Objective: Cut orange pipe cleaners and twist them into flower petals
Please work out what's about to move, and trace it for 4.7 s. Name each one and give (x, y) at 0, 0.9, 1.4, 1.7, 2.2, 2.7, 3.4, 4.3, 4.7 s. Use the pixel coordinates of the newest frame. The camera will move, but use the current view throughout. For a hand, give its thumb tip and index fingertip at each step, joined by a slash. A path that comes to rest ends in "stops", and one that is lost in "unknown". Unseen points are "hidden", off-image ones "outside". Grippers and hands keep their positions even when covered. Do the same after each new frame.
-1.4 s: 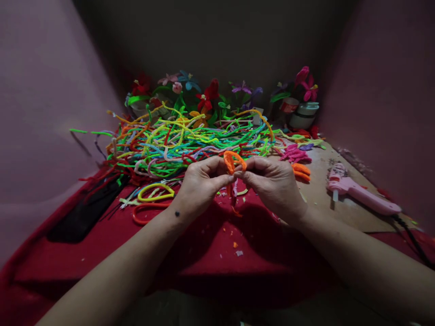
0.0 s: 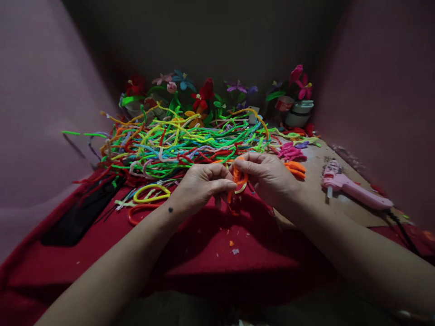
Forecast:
short looped orange pipe cleaner petal: (237, 176) (235, 174) (232, 164) (226, 173) (223, 175) (225, 175) (222, 171) (221, 175) (224, 177)
left hand: (238, 185)/(232, 189) (234, 183)/(231, 189) (234, 178)/(226, 184) (227, 170)/(230, 167) (225, 167)/(224, 171) (224, 173)/(225, 177) (223, 176)/(220, 184) (224, 169)/(219, 180) (225, 171)/(220, 179)
right hand: (235, 162)/(240, 171) (235, 161)/(241, 171) (230, 168)/(231, 176) (224, 177)/(229, 188) (225, 180)/(229, 190) (229, 182)/(226, 190) (231, 185)/(226, 187) (221, 187)/(227, 194) (222, 187)/(226, 195)

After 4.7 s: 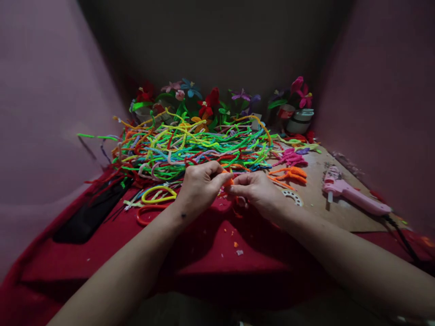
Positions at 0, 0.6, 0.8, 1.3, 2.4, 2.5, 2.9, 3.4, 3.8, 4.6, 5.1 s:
short looped orange pipe cleaner petal: (229, 180) (236, 169) (240, 169) (239, 167) (232, 175) (232, 175) (234, 174) (229, 173) (230, 176) (241, 169) (242, 169)
left hand: (231, 174)/(226, 182) (228, 177)/(226, 183) (227, 177)/(227, 180) (239, 179)/(234, 177) (235, 176)/(229, 178) (235, 176)/(229, 177) (232, 178)/(228, 181) (236, 176)/(234, 181) (222, 159)/(225, 164) (239, 178)/(234, 176) (233, 173)/(234, 178)
right hand: (227, 190)/(231, 197) (231, 177)/(234, 180) (232, 176)/(234, 177) (236, 175)/(239, 180) (231, 188)/(228, 184) (231, 188)/(228, 184) (235, 188)/(236, 191) (230, 190)/(233, 196) (229, 186)/(233, 191) (236, 176)/(238, 180) (237, 173)/(240, 179)

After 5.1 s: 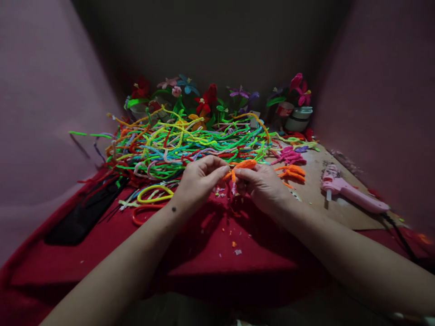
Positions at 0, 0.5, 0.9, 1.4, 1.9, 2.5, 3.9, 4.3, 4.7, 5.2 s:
short looped orange pipe cleaner petal: (241, 168) (243, 169) (241, 164) (243, 166) (244, 170) (293, 155) (299, 172) stops
long orange pipe cleaner: hidden hidden hidden hidden hidden hidden (242, 169) (242, 169) (237, 166) (246, 158)
left hand: (231, 172)/(232, 178) (230, 180)/(228, 186) (221, 166)/(224, 167) (233, 178)/(231, 197) (238, 182)/(233, 189) (272, 155)/(267, 156) (282, 138)/(278, 141) (220, 160)/(220, 161) (211, 164)/(212, 165) (210, 158)/(211, 158)
right hand: (235, 172)/(239, 178) (235, 178)/(240, 184) (238, 173)/(249, 179) (235, 177)/(234, 180) (233, 174)/(236, 181) (215, 208)/(219, 215) (219, 222)/(227, 228) (216, 223)/(232, 230) (216, 218)/(232, 225) (217, 212)/(232, 220)

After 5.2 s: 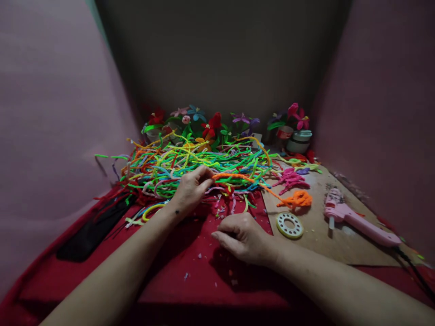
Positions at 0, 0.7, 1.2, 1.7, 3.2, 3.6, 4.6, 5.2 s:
long orange pipe cleaner: (248, 179) (266, 153) (265, 155) (269, 164) (258, 171) (264, 171) (260, 179) (257, 176)
scissors with red and yellow handles: (153, 214) (153, 214) (153, 214) (153, 214) (161, 222) (187, 200) (198, 200) (202, 196)
left hand: (213, 180)/(213, 180) (226, 190)/(223, 197) (231, 199)/(226, 208) (232, 203)/(232, 205) (164, 220)/(158, 222) (187, 213)/(187, 209) (229, 206)/(216, 204) (228, 205)/(215, 202)
right hand: (216, 236)/(230, 245) (236, 187)/(230, 184) (236, 189)/(234, 191) (238, 189)/(240, 189) (233, 196)/(233, 195) (235, 195)/(236, 191) (229, 200)/(227, 199) (231, 199)/(233, 197)

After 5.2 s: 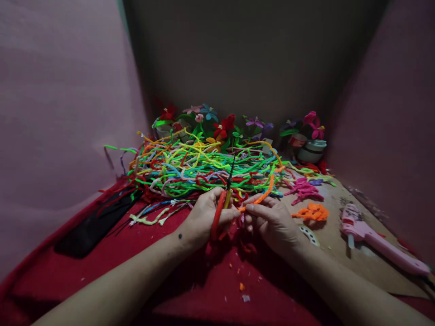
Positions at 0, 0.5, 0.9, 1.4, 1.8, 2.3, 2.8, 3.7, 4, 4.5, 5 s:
long orange pipe cleaner: (271, 183) (269, 183) (271, 184) (285, 183) (295, 175) (290, 174) (290, 168) (289, 186) (288, 188) (306, 182) (340, 192)
left hand: (245, 211)/(230, 207) (247, 213)/(230, 205) (244, 207)/(231, 203) (230, 206)/(223, 202) (217, 213)/(219, 209) (213, 206)/(215, 210) (210, 206)/(212, 210) (209, 206)/(211, 208) (210, 209)/(212, 209) stops
right hand: (248, 206)/(248, 203) (246, 206)/(242, 209) (248, 204)/(244, 206) (255, 198)/(252, 196) (260, 192)/(256, 192) (258, 195)/(256, 194) (263, 195)/(261, 197) (261, 190)/(257, 194) (261, 191)/(258, 194) (262, 187)/(259, 193) (261, 189)/(258, 190)

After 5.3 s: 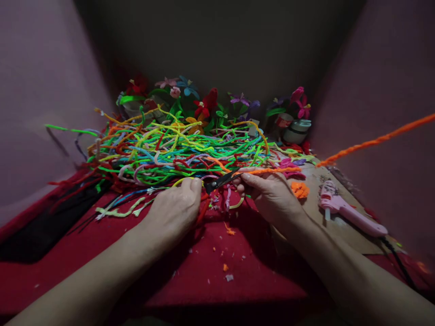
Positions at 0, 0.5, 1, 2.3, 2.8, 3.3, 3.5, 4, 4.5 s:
long orange pipe cleaner: (318, 166) (308, 158) (308, 158) (304, 187) (291, 213) (307, 191) (309, 188) (321, 164) (300, 159)
scissors with red and yellow handles: (207, 188) (208, 189) (207, 190) (183, 167) (183, 171) (193, 174) (208, 183) (208, 188) (209, 191)
left hand: (189, 194)/(193, 197) (187, 195)/(191, 197) (187, 196)/(191, 197) (216, 186)/(212, 188) (212, 188)/(208, 192) (211, 187)/(205, 190) (197, 196)/(197, 192) (191, 193)/(195, 194) (191, 196)/(195, 197)
right hand: (242, 174)/(240, 175) (241, 177)/(236, 179) (241, 180)/(237, 182) (236, 187)/(235, 185) (227, 195)/(225, 195) (234, 185)/(231, 185) (242, 176)/(239, 178) (244, 174)/(241, 174) (241, 180)/(239, 178)

